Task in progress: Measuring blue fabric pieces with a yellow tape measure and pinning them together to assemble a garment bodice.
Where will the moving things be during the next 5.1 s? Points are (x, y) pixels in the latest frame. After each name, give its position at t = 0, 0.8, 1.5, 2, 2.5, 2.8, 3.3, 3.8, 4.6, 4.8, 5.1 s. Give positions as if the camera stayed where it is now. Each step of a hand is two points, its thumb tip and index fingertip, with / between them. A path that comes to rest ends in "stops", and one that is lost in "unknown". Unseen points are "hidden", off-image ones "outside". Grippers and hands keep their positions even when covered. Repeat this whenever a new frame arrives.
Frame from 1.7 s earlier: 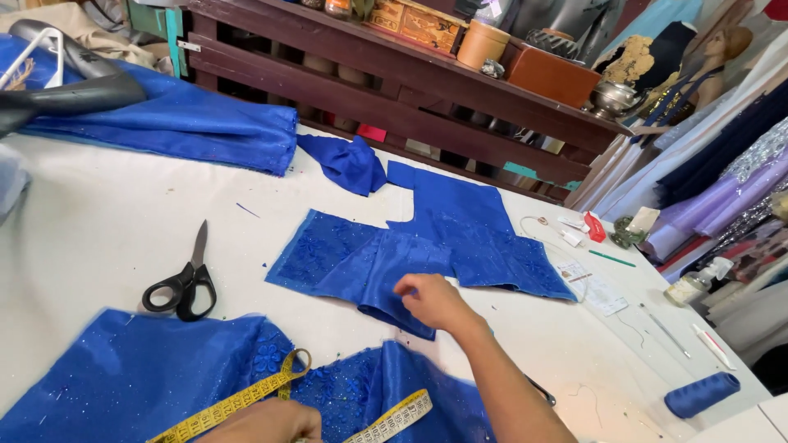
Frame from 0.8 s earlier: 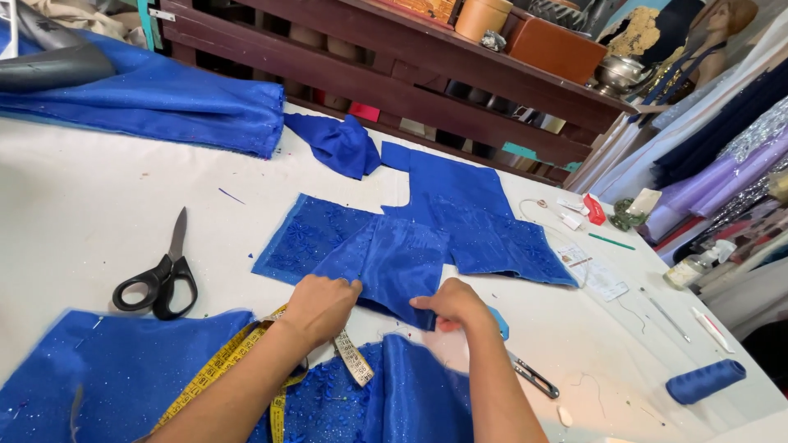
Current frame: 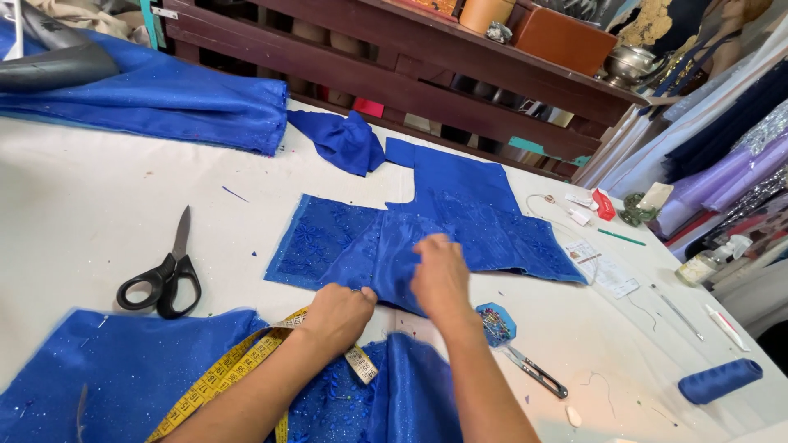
yellow tape measure: (252, 353) (297, 350) (266, 316) (249, 288) (303, 232) (344, 233) (355, 215) (366, 199) (349, 189) (332, 207) (331, 229)
left hand: (356, 307)/(363, 293) (370, 281)/(383, 285) (328, 259)/(333, 261) (313, 230)/(323, 210) (369, 113)/(395, 104) (417, 69)/(458, 71) (452, 78)/(489, 78) (462, 16)/outside (436, 9)/outside (435, 1)/outside (443, 1)/outside
right hand: (422, 270)/(418, 253) (381, 273)/(368, 263) (397, 276)/(389, 278) (387, 289)/(384, 295) (387, 270)/(383, 272) (367, 271)/(342, 257) (372, 281)/(334, 279) (368, 269)/(341, 254) (342, 275)/(333, 270) (329, 275)/(325, 278) (321, 272)/(311, 262)

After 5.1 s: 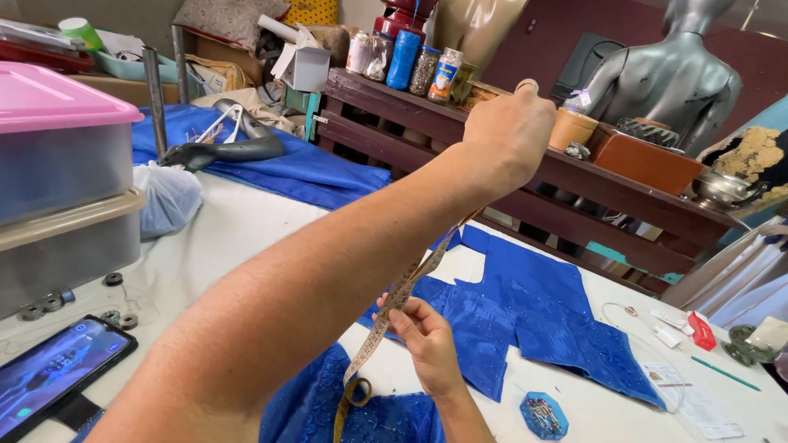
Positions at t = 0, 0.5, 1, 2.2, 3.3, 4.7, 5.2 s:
yellow tape measure: (406, 281) (415, 256) (416, 237) (432, 235) (427, 347) (409, 339) (408, 336)
left hand: (510, 139)/(535, 136) (453, 126)/(468, 129) (425, 123)/(438, 111) (388, 135)/(406, 121) (364, 309)/(376, 301) (366, 313)/(358, 299) (363, 300)/(355, 291)
right hand: (392, 312)/(386, 304) (404, 326)/(394, 320) (420, 332)/(416, 332) (474, 321)/(471, 320) (495, 386)/(496, 384) (461, 362)/(479, 375) (460, 359)/(477, 371)

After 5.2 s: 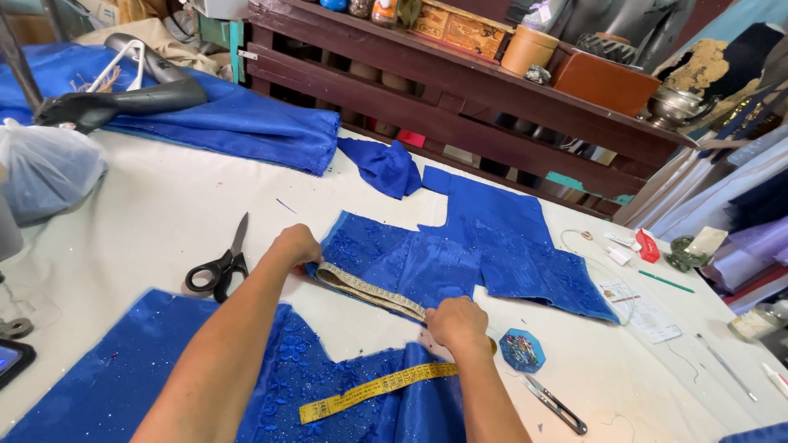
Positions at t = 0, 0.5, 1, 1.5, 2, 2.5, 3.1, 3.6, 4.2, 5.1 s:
left hand: (321, 261)/(312, 253) (322, 267)/(311, 258) (339, 266)/(310, 259) (333, 272)/(313, 265) (323, 249)/(316, 249) (340, 257)/(336, 258) (324, 273)/(319, 264) (326, 275)/(315, 259) (320, 259)/(306, 261) (310, 255)/(303, 246)
right hand: (428, 309)/(446, 318) (432, 308)/(449, 318) (442, 315)/(452, 322) (444, 320)/(447, 326) stops

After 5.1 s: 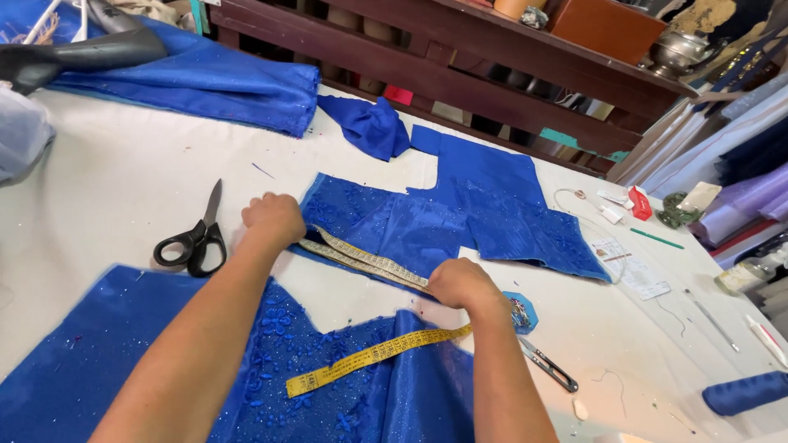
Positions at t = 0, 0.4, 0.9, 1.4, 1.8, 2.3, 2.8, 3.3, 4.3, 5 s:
left hand: (291, 222)/(284, 213) (296, 240)/(305, 232) (311, 229)/(307, 234) (298, 235)/(305, 233) (307, 234)/(310, 239) (297, 238)/(297, 244) (302, 238)/(302, 238) (290, 240)/(299, 226) (281, 239)/(269, 228) (282, 240)/(273, 233)

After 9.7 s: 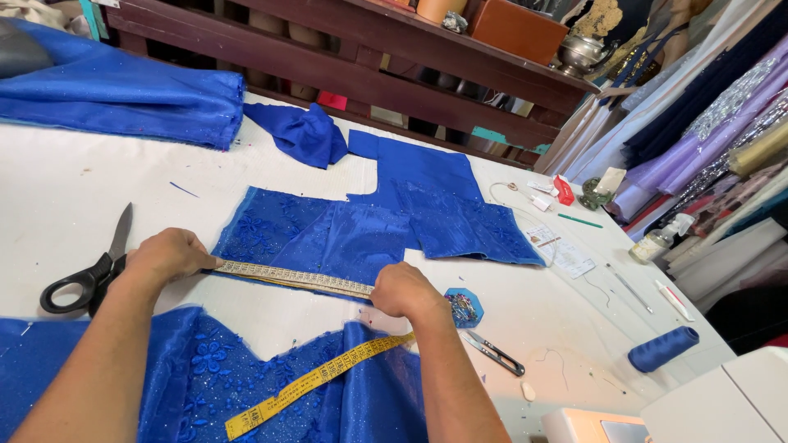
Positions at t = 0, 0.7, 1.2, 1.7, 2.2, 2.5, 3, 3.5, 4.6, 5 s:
yellow tape measure: (297, 279) (297, 279) (296, 279) (296, 279) (298, 279) (299, 279) (309, 281) (311, 281) (320, 277) (319, 274)
left hand: (223, 264)/(201, 266) (221, 263)/(202, 265) (223, 264)/(203, 266) (223, 263)/(203, 266) (222, 263)/(203, 266) (223, 264)/(202, 266) (216, 260)/(217, 259) (215, 262)/(225, 259) (224, 253)/(218, 251) (222, 257)/(234, 258)
right hand: (383, 293)/(385, 311) (384, 293)/(388, 312) (383, 293)/(387, 312) (384, 293)/(386, 312) (381, 294)/(385, 312) (400, 290)/(397, 294) (396, 301)/(386, 284) (398, 302)/(394, 293) (398, 296)/(402, 293) (397, 285)/(400, 279)

